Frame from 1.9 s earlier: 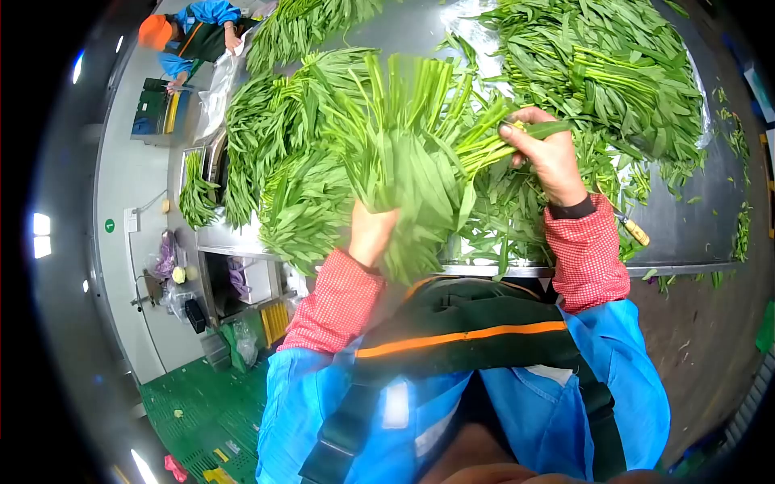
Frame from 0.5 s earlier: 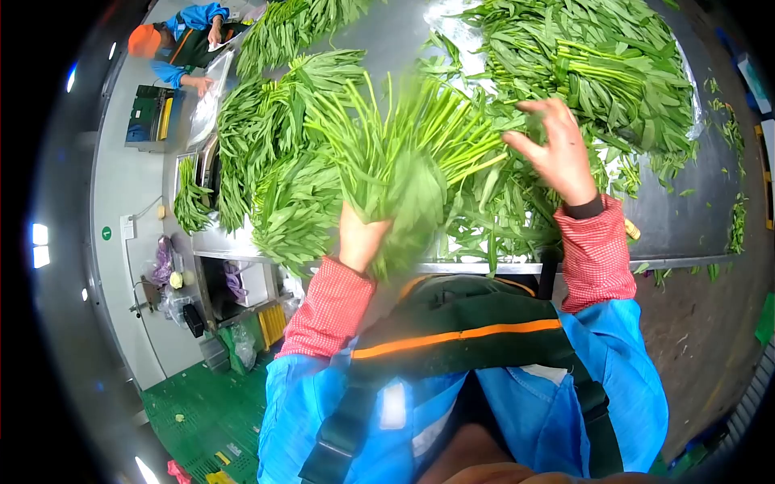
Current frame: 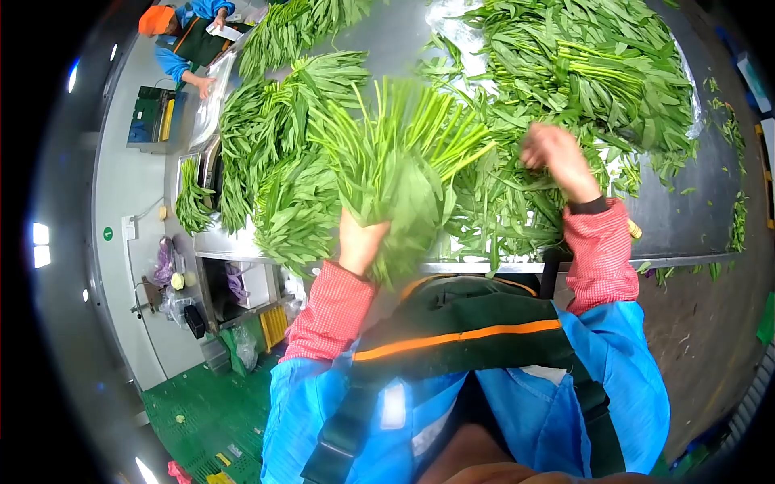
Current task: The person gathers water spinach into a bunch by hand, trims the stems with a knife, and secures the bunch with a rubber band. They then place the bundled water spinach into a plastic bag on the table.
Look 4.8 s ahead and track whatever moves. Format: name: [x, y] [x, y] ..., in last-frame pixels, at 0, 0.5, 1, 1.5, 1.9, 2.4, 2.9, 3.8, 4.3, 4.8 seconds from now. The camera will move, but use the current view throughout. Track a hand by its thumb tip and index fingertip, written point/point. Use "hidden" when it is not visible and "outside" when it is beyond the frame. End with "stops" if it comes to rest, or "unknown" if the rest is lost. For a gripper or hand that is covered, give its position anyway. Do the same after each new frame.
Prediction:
bunch of water spinach: [395, 172] [389, 175] [395, 182] [443, 169] [493, 187] [485, 199] [471, 206] [448, 123] [389, 199] [406, 199]
left hand: [386, 216]/[381, 192] [380, 221]/[376, 201] [393, 222]/[394, 208] [429, 223]/[408, 175] [456, 263]/[457, 200] [455, 257]/[450, 188] [444, 217]/[420, 162] [401, 216]/[400, 183] [386, 221]/[421, 224] [415, 253]/[434, 238]
right hand: [529, 127]/[522, 143] [548, 123]/[541, 139] [489, 133]/[491, 130] [516, 147]/[490, 118] [532, 139]/[480, 111] [513, 140]/[480, 126] [489, 155]/[471, 122] [466, 69]/[463, 18] [384, 290]/[373, 254] [456, 241]/[465, 244]

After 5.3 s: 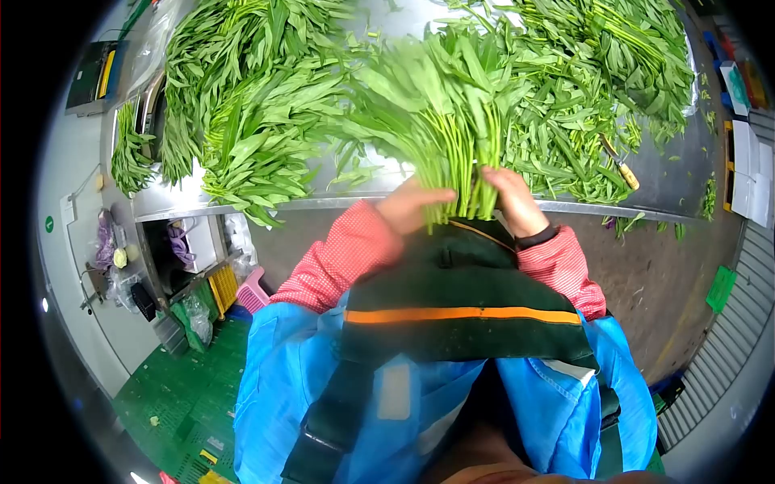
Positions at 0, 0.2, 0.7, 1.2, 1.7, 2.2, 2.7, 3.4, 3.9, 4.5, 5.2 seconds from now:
bunch of water spinach: [443, 127] [441, 126] [434, 127] [431, 123] [424, 127] [432, 118] [424, 114] [430, 115] [454, 107] [463, 88] [429, 118]
left hand: [453, 193]/[463, 167] [439, 195]/[453, 173] [436, 204]/[442, 172] [432, 200]/[438, 188] [432, 202]/[435, 188] [434, 202]/[441, 181] [427, 195]/[433, 181] [428, 195]/[434, 179] [418, 187]/[424, 179] [406, 174]/[410, 157] [418, 169]/[447, 167]
right hand: [487, 167]/[475, 170] [506, 169]/[483, 171] [451, 187]/[449, 179] [454, 185]/[447, 182] [436, 198]/[433, 190] [439, 170]/[442, 170] [456, 172]/[454, 172] [446, 182]/[447, 179] [484, 152]/[485, 153] [535, 121]/[539, 131] [475, 163]/[460, 169]

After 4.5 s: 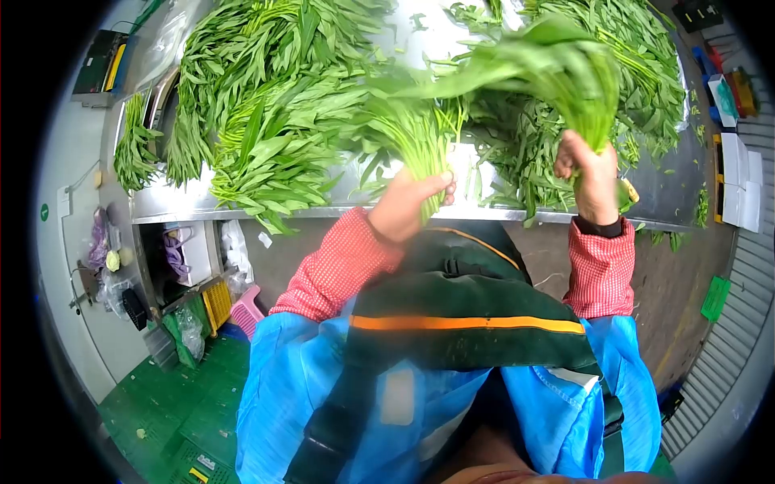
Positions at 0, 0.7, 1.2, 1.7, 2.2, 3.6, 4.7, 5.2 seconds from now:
bunch of water spinach: [496, 103] [457, 131] [460, 120] [522, 104] [280, 76] outside hidden hidden
bunch of water spinach: [648, 73] [648, 73] [648, 73] [648, 73] [648, 73] [648, 73] [631, 73] [645, 75]
left hand: [450, 176]/[452, 161] [451, 177]/[476, 177] [498, 192]/[494, 171] [445, 207]/[466, 177] [266, 53]/[300, 58] [317, 137]/[333, 117] [585, 144]/[580, 135] [644, 66]/[622, 59]
right hand: [566, 132]/[568, 141] [499, 175]/[482, 182] [487, 223]/[488, 182] [485, 199]/[438, 125] [344, 64]/[311, 29] [381, 72]/[385, 52] [642, 70]/[646, 52] [655, 55]/[655, 40]

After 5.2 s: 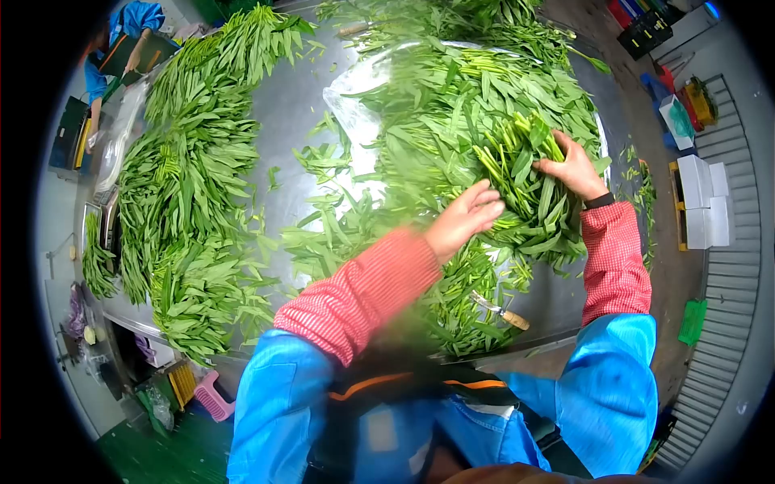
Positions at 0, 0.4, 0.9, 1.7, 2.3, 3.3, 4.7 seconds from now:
bunch of water spinach: [533, 184] [519, 186] [610, 158] [433, 268] [335, 243] [316, 246] [341, 265]
curved knife with wooden handle: [500, 311] [500, 311] [500, 311] [495, 308] [491, 305] [430, 307] [496, 319]
left hand: [500, 203]/[485, 184] [506, 189]/[497, 166] [496, 239]/[491, 202] [448, 372]/[459, 310] [387, 289]/[372, 267] [389, 277]/[371, 258] [309, 304]/[311, 257]
right hand: [535, 164]/[546, 131] [510, 186]/[519, 141] [628, 151]/[654, 121] [423, 371]/[482, 324] [501, 311]/[503, 304] [438, 327]/[439, 327] [350, 319]/[342, 284]

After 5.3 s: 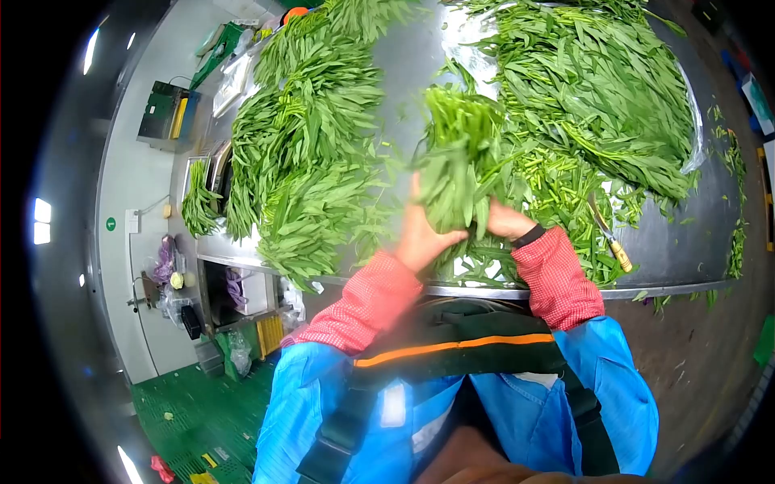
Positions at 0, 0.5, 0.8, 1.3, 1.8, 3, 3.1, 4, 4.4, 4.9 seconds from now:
bunch of water spinach: [458, 163] [424, 192] [430, 191] [420, 199] [443, 215] [428, 235] [428, 236] [445, 241] [430, 216] [402, 229]
left hand: [467, 225]/[428, 171] [381, 209]/[388, 165] [391, 228]/[391, 169] [381, 235]/[378, 183] [394, 242]/[402, 197] [388, 223]/[432, 209] [395, 220]/[441, 209] [374, 236]/[409, 209] [391, 245]/[397, 208] [384, 273]/[387, 246]
right hand: [460, 218]/[455, 196] [485, 236]/[484, 231] [483, 198]/[494, 166] [531, 164]/[535, 153] [535, 155]/[532, 145] [470, 198]/[484, 192] [468, 202]/[479, 193] [532, 170]/[528, 173] [486, 200]/[478, 172] [515, 160]/[512, 153]

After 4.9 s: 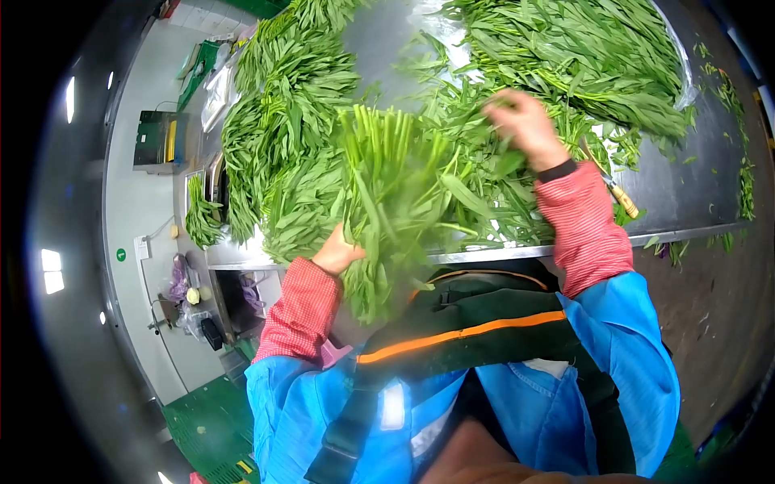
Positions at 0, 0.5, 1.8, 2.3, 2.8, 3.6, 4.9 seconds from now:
bunch of water spinach: [387, 200] [385, 210] [377, 199] [358, 182] [386, 171] [391, 152] [388, 163]
left hand: [375, 245]/[375, 219] [374, 254]/[372, 229] [375, 245]/[377, 220] [367, 231]/[368, 204] [371, 220]/[366, 187] [370, 197]/[341, 159] [370, 202]/[341, 166]
right hand: [485, 108]/[483, 103] [536, 90]/[532, 95] [509, 77]/[505, 77] [428, 154]/[424, 130] [448, 158]/[451, 156] [443, 144]/[447, 134] [523, 110]/[510, 115]

